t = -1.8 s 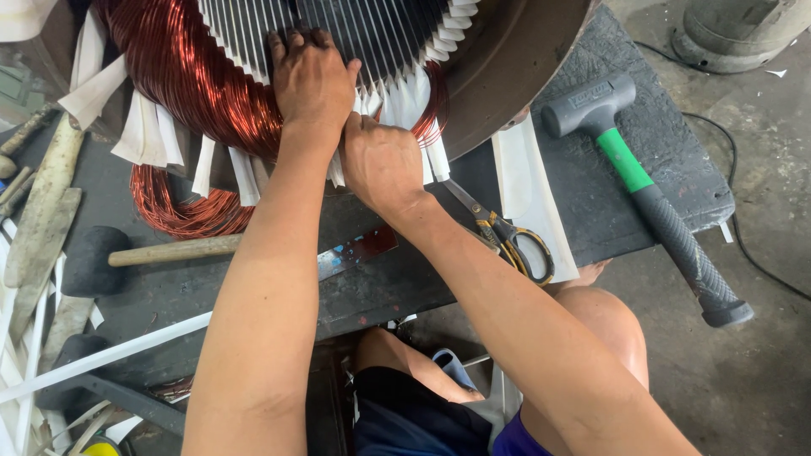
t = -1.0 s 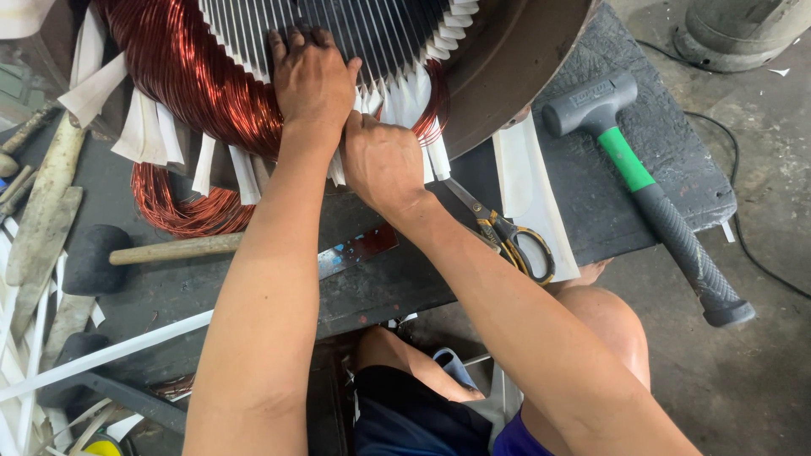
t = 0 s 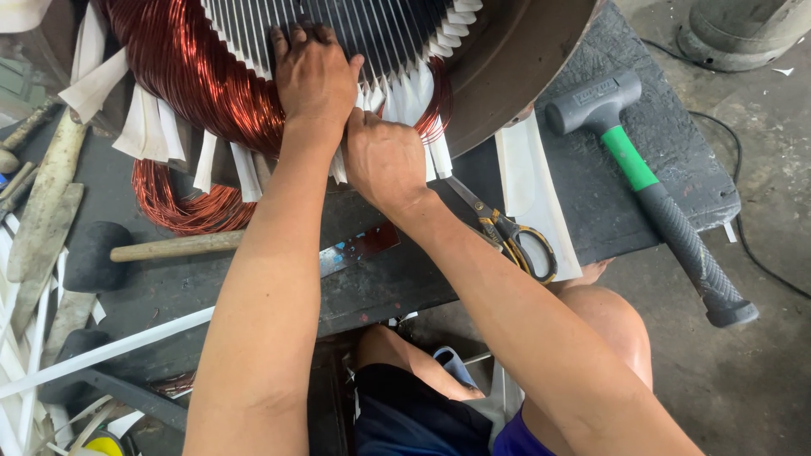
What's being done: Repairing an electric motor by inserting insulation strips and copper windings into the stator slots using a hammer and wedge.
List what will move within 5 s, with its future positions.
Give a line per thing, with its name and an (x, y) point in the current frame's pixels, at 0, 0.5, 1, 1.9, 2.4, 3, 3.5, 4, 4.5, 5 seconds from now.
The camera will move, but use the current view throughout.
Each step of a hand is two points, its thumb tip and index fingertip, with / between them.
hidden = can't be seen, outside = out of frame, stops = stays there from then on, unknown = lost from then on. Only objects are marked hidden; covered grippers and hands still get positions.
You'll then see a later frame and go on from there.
left hand: (366, 57)/(322, 29) (366, 57)/(321, 28) (367, 57)/(321, 29) (341, 19)/(323, 39) (282, 38)/(307, 37) (288, 28)/(317, 12) (296, 32)/(334, 20) (312, 38)/(309, 37) (291, 38)/(314, 34) (302, 34)/(307, 37)
right hand: (366, 136)/(363, 140) (367, 136)/(364, 140) (366, 135)/(364, 140) (364, 133)/(358, 133) (364, 140)/(357, 135) (358, 136)/(354, 145) (353, 130)/(345, 133) (348, 132)/(352, 129) (363, 133)/(338, 113) (359, 135)/(336, 101)

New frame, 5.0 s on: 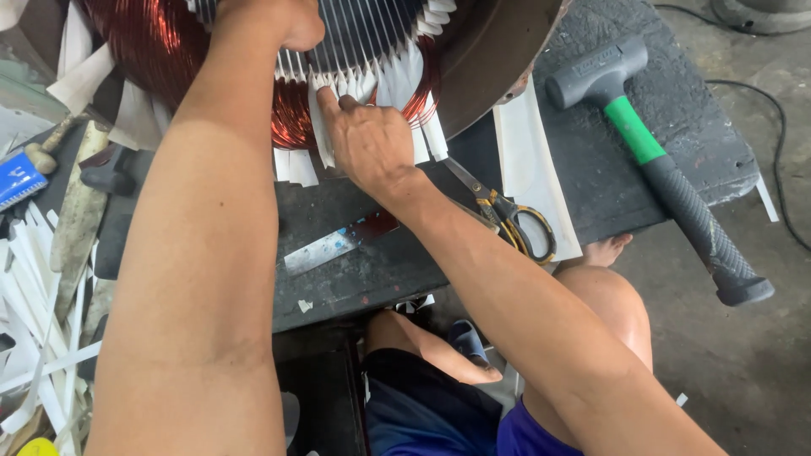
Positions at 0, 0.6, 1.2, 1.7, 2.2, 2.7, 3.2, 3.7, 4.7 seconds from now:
left hand: (291, 26)/(299, 30) (283, 53)/(292, 51) (310, 65)/(315, 45) (309, 49)/(310, 34) (284, 27)/(292, 41) (291, 37)/(301, 43) (291, 45)/(303, 51) (303, 59)/(307, 50) (307, 68)/(305, 36)
right hand: (353, 124)/(329, 92) (358, 136)/(341, 133) (348, 133)/(330, 117) (343, 113)/(325, 91) (351, 115)/(329, 92) (351, 118)/(327, 92) (349, 121)/(324, 99) (347, 122)/(326, 103) (354, 140)/(333, 115)

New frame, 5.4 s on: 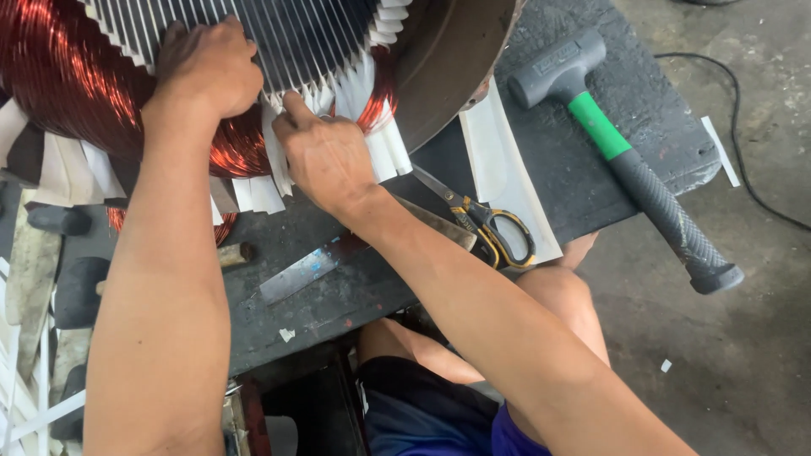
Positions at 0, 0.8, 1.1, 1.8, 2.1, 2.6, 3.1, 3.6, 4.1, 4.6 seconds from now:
left hand: (232, 63)/(240, 59) (251, 83)/(248, 63) (253, 85)/(250, 71) (273, 99)/(245, 48) (260, 89)/(248, 56) (267, 91)/(253, 67) (260, 75)/(251, 57) stops
right hand: (305, 137)/(296, 140) (302, 138)/(286, 125) (307, 139)/(285, 113) (306, 143)/(290, 116) (314, 153)/(303, 138) (308, 146)/(304, 139) (307, 134)/(298, 125) (306, 141)/(298, 124) stops

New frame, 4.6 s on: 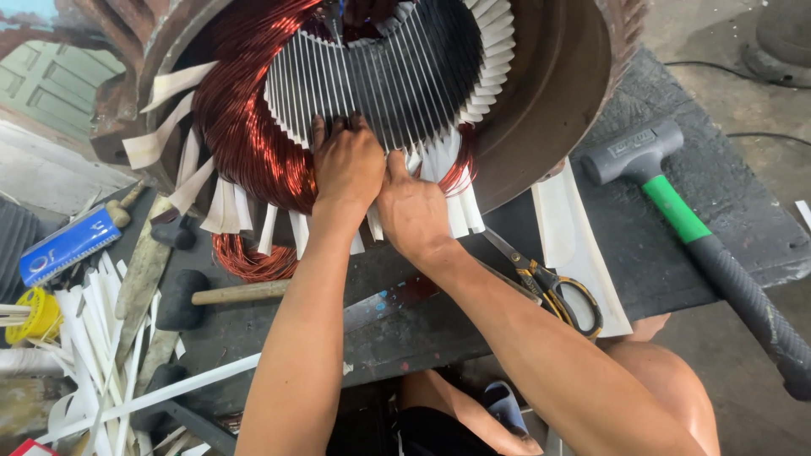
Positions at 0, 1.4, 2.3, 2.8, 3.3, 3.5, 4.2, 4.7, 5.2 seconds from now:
thin dark slot wedge strip: (357, 109) (360, 112) (362, 114) (357, 112) (359, 125) stops
left hand: (367, 140)/(358, 125) (367, 151)/(369, 127) (367, 145)/(372, 122) (369, 149)/(374, 133) (371, 168)/(375, 158) (368, 175)/(373, 163) (373, 162)/(371, 141) (375, 163)/(377, 146) (374, 162)/(376, 146)

